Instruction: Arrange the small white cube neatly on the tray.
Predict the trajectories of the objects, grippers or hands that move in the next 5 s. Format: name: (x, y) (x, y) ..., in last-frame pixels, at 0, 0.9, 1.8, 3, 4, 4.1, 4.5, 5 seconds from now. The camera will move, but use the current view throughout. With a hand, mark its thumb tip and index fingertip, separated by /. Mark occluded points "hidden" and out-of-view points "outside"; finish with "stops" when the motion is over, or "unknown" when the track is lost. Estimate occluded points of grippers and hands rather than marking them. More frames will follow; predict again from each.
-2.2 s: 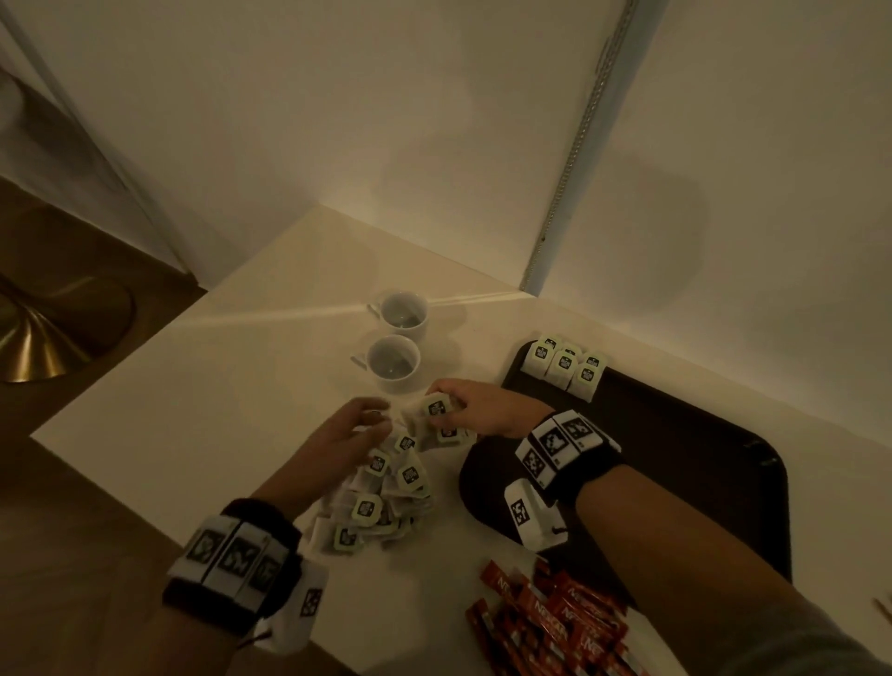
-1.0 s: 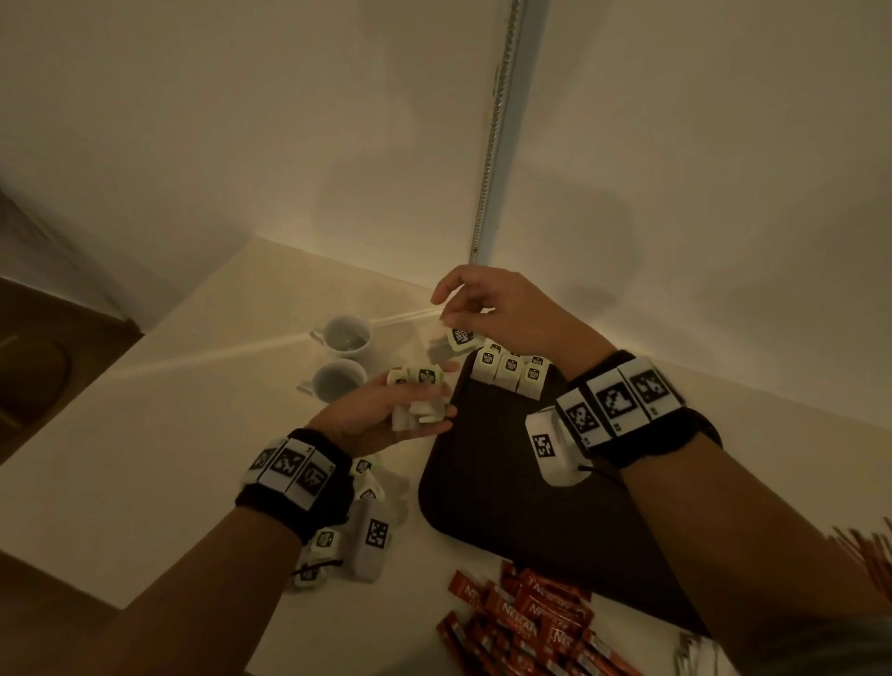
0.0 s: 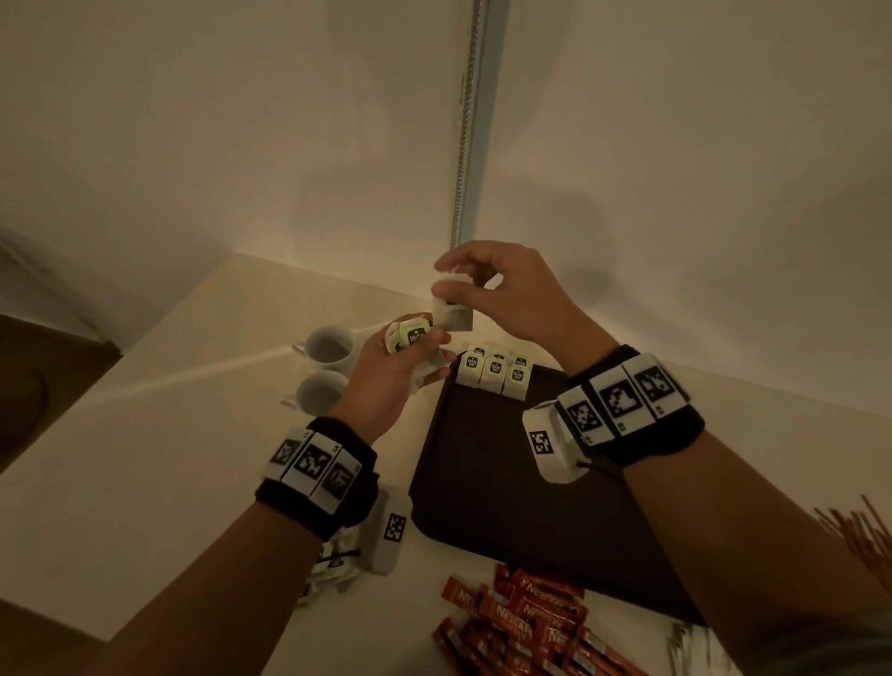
small white tea bag packet: (452, 302) (465, 296) (478, 298) (468, 391) (466, 375) stops
small white tea bag packet: hidden hidden hidden (422, 317) (445, 290) (450, 280) (456, 263) (462, 267)
small white tea bag packet: (414, 343) (437, 349) (436, 330) (406, 338) (415, 312) (418, 309) (422, 306) (430, 305)
left hand: (441, 331)/(437, 322) (455, 324)/(462, 328) (465, 321)/(459, 311) (408, 286)/(429, 299) (440, 288)/(451, 290) (453, 301)/(453, 295) (456, 295)/(457, 293) (468, 299)/(467, 292)
right hand: (436, 281)/(437, 275) (455, 282)/(454, 276) (483, 307)/(484, 302) (475, 381)/(476, 377) (443, 282)/(447, 281) (445, 267)/(448, 264) (445, 253)/(454, 245) (448, 269)/(454, 263)

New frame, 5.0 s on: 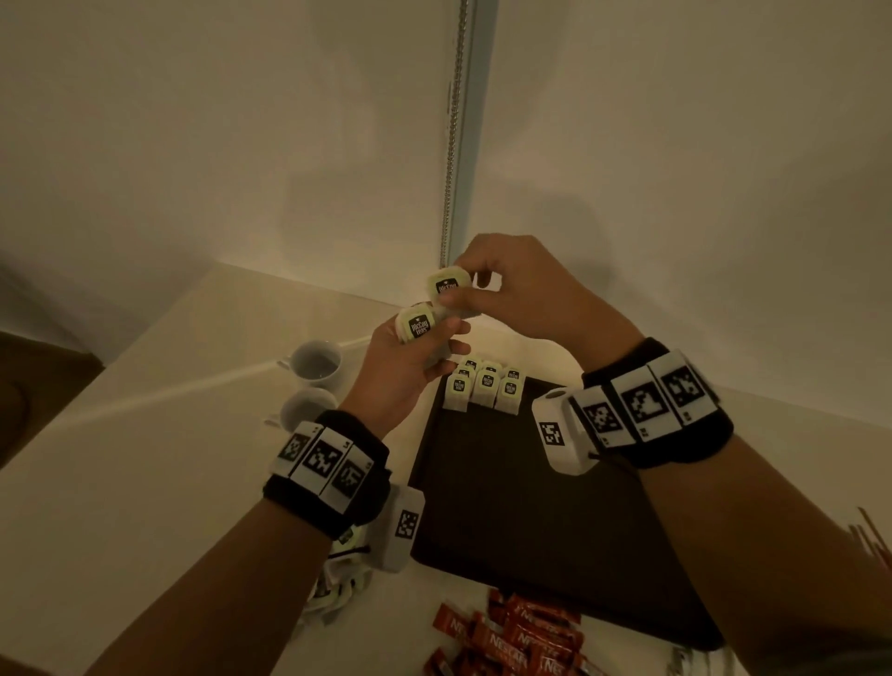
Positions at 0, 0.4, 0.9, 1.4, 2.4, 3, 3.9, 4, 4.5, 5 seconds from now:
small white tea bag packet: (449, 290) (452, 283) (454, 283) (482, 294) (482, 398) stops
small white tea bag packet: hidden hidden (419, 326) (421, 345) (393, 345) (425, 338) (435, 331) (437, 332) (453, 275) (456, 291)
left hand: (457, 319)/(456, 311) (450, 310)/(455, 308) (450, 311)/(456, 306) (442, 309)/(453, 312) (360, 306)/(418, 329) (388, 294)/(455, 320) (388, 281)/(458, 302) (391, 283)/(461, 302) (459, 308)/(463, 299) (479, 319)/(476, 314)
right hand: (435, 290)/(442, 282) (442, 269)/(450, 261) (454, 277)/(462, 271) (479, 275)/(472, 272) (489, 385)/(489, 383) (426, 316)/(428, 307) (434, 334)/(428, 300) (437, 335)/(434, 301) (441, 250)/(445, 240) (427, 268)/(434, 260)

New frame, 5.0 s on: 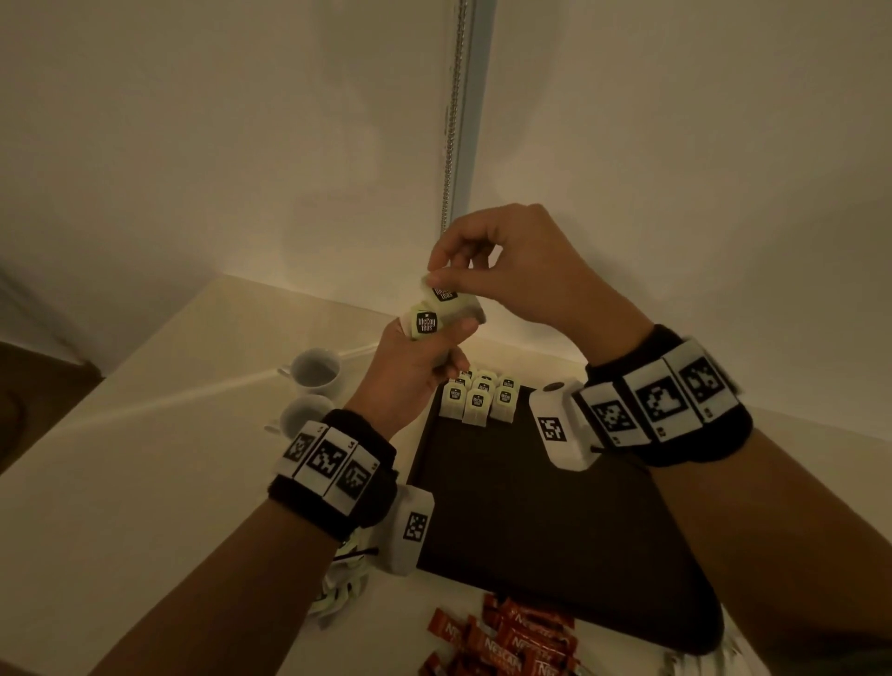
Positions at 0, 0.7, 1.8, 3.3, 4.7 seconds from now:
small white tea bag packet: (452, 297) (497, 335) (502, 412) stops
small white tea bag packet: (425, 325) (415, 352) (420, 354) (455, 312) (451, 411)
left hand: (473, 324)/(471, 320) (413, 309)/(446, 321) (379, 307)/(439, 314) (489, 357)/(476, 295) (239, 599)/(257, 580)
right hand: (425, 276)/(431, 269) (505, 320)/(509, 314) (455, 327)/(453, 322) (452, 293)/(461, 289) (462, 400)/(463, 395)

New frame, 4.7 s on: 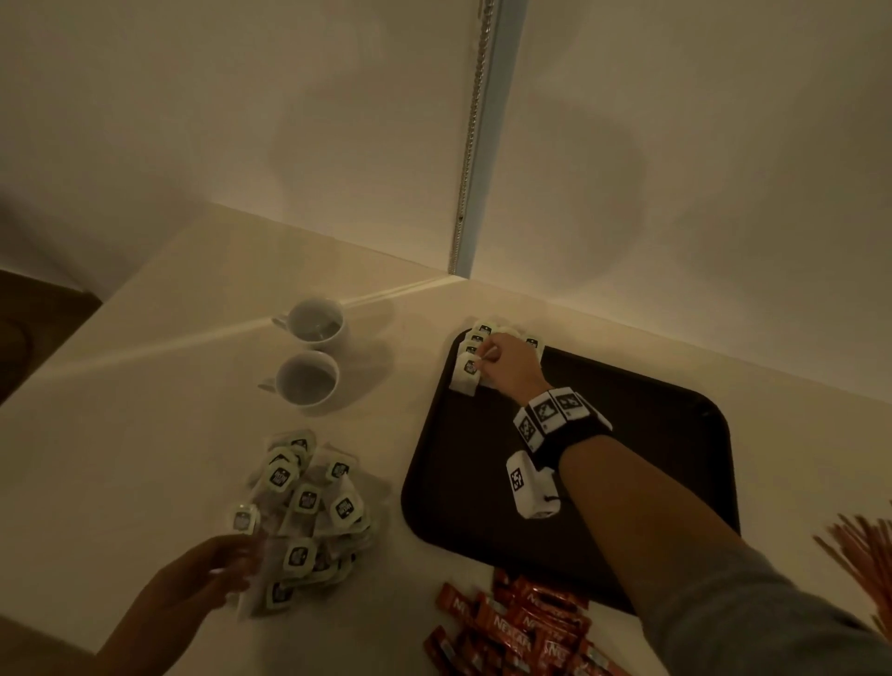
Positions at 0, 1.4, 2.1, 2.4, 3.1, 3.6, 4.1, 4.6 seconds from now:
small white tea bag packet: hidden (330, 479) (439, 380) (459, 349) (464, 312) (460, 316) (479, 309) (500, 377)
small white tea bag packet: hidden hidden (430, 412) (450, 394) (441, 344) (440, 340) (428, 338) (403, 346)
left hand: (236, 571)/(254, 553) (255, 463)/(305, 462) (425, 371)/(437, 362) (437, 332)/(487, 342) (483, 346)/(487, 336) (490, 352)/(483, 333) (475, 338)/(471, 333) (391, 303)/(428, 319)
right hand: (480, 362)/(481, 356) (322, 496)/(296, 479) (450, 377)/(458, 353) (477, 331)/(469, 325) (453, 299)/(469, 293) (461, 293)/(466, 293) (487, 288)/(488, 277) (506, 361)/(502, 356)

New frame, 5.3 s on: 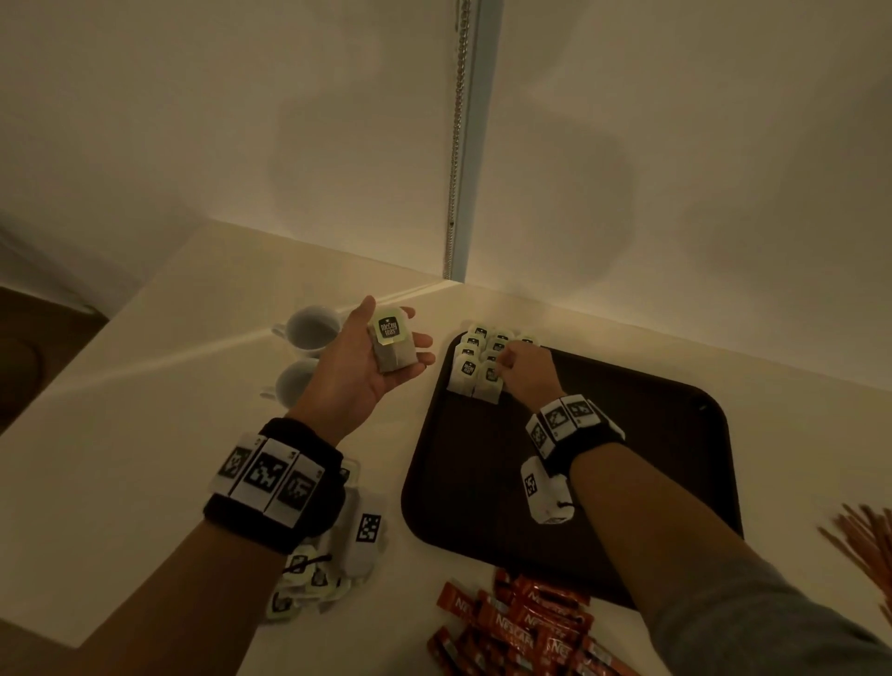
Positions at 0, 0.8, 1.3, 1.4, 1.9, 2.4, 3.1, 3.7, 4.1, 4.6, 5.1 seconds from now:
small white tea bag packet: (392, 339) (445, 266) (462, 270) (461, 275) (466, 282) (532, 395) (517, 387) stops
left hand: (368, 297)/(416, 313) (441, 294)/(435, 253) (434, 270)/(450, 262) (439, 267)/(456, 265) (480, 311)/(484, 283) (356, 485)/(364, 468) (252, 589)/(270, 574) (235, 632)/(250, 622) outside/(207, 665) outside/(192, 675) (356, 552)/(341, 526)
right hand: (500, 365)/(499, 364) (472, 255)/(467, 242) (479, 248)/(473, 241) (476, 244)/(469, 238) (474, 254)/(467, 247) (540, 380)/(537, 378) (525, 377)/(529, 373) (327, 482)/(339, 447) (327, 480)/(334, 461) (319, 534)/(302, 504) (341, 477)/(346, 448)

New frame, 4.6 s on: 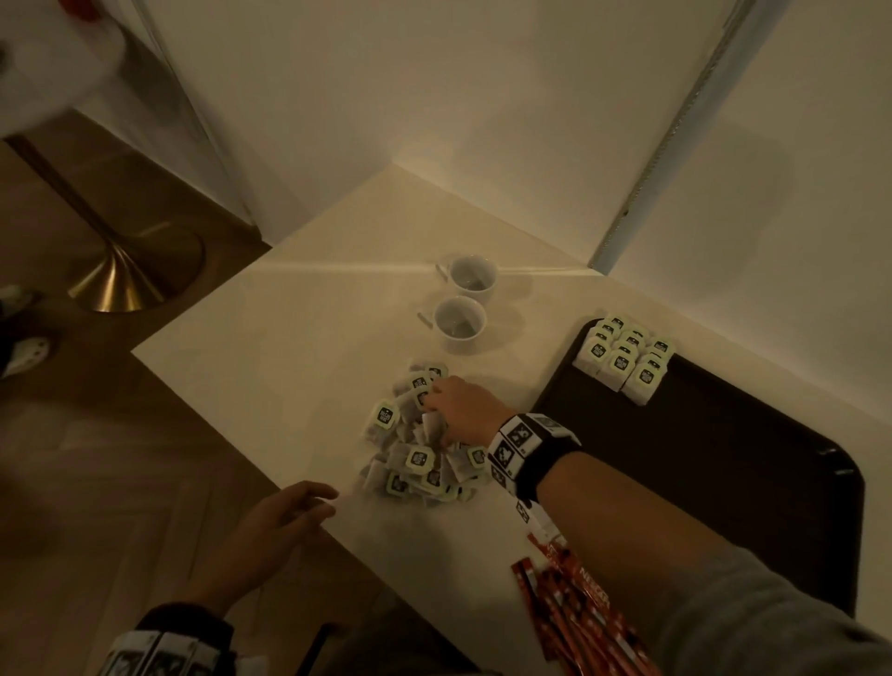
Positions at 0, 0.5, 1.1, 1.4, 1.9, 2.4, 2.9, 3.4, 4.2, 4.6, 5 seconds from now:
small white tea bag packet: hidden (501, 379) (585, 356) (613, 341) (670, 295) (713, 271) (707, 252) (693, 248) (590, 373) (586, 367) (625, 350)
bunch of white tea bag packets: hidden hidden hidden (588, 370) (611, 306) (635, 291) (629, 282) (626, 281) (559, 282) (554, 283) (577, 285)
left hand: (324, 511)/(339, 503) (475, 465)/(462, 441) (506, 403)/(510, 406) (605, 303)/(655, 356) (652, 311)/(646, 313) (677, 298)/(680, 293) (670, 284)/(670, 276) (669, 283)/(671, 254) (536, 231)/(589, 265) (523, 235)/(584, 269) (550, 234)/(615, 271)
right hand: (441, 443)/(430, 414) (487, 396)/(495, 375) (588, 357)/(574, 337) (603, 350)/(604, 327) (673, 290)/(679, 269) (684, 245)/(691, 235) (705, 212)/(707, 213) (696, 230)/(699, 226) (614, 360)/(607, 358) (605, 353)/(603, 351) (599, 262)/(602, 263)

